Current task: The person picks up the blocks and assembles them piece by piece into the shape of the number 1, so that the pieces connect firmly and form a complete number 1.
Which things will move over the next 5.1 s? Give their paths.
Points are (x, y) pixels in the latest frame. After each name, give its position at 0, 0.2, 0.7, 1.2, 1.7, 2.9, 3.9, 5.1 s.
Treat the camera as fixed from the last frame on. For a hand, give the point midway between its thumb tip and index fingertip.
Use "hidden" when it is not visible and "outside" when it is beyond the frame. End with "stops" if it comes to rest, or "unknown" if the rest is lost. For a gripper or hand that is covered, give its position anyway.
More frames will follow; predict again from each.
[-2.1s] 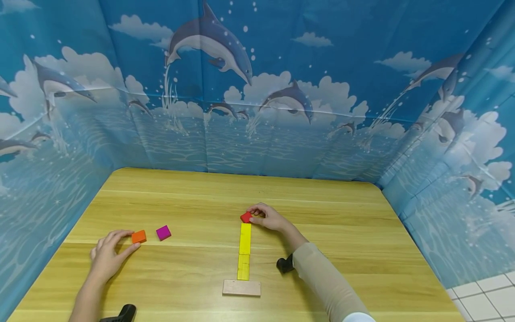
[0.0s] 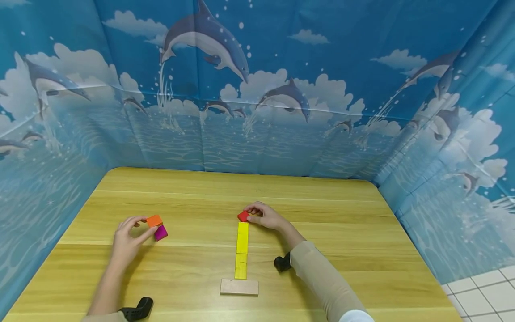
orange square block: (154, 221) (164, 219) (186, 215) (207, 215) (223, 217) (234, 219) stops
left hand: (160, 224) (169, 222) (192, 218) (214, 217) (229, 218) (241, 222) stops

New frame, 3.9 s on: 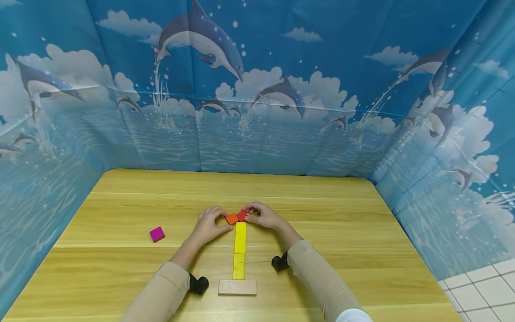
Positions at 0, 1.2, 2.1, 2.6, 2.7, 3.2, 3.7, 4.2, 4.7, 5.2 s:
left hand: (239, 222) (239, 221) (225, 215) (204, 219) (199, 221) (174, 226) (161, 231) stops

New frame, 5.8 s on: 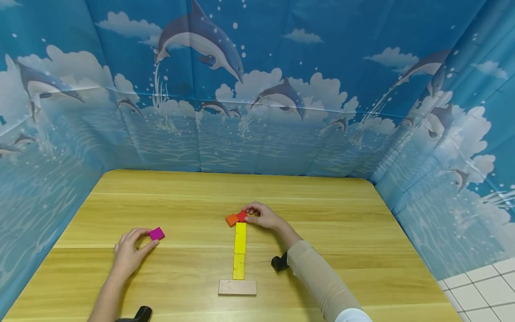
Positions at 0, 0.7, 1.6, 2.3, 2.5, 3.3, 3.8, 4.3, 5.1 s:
magenta square block: (157, 234) (171, 225) (203, 222) (219, 224) (222, 226) stops
left hand: (163, 236) (178, 228) (209, 225) (226, 226) (228, 228) (231, 229) stops

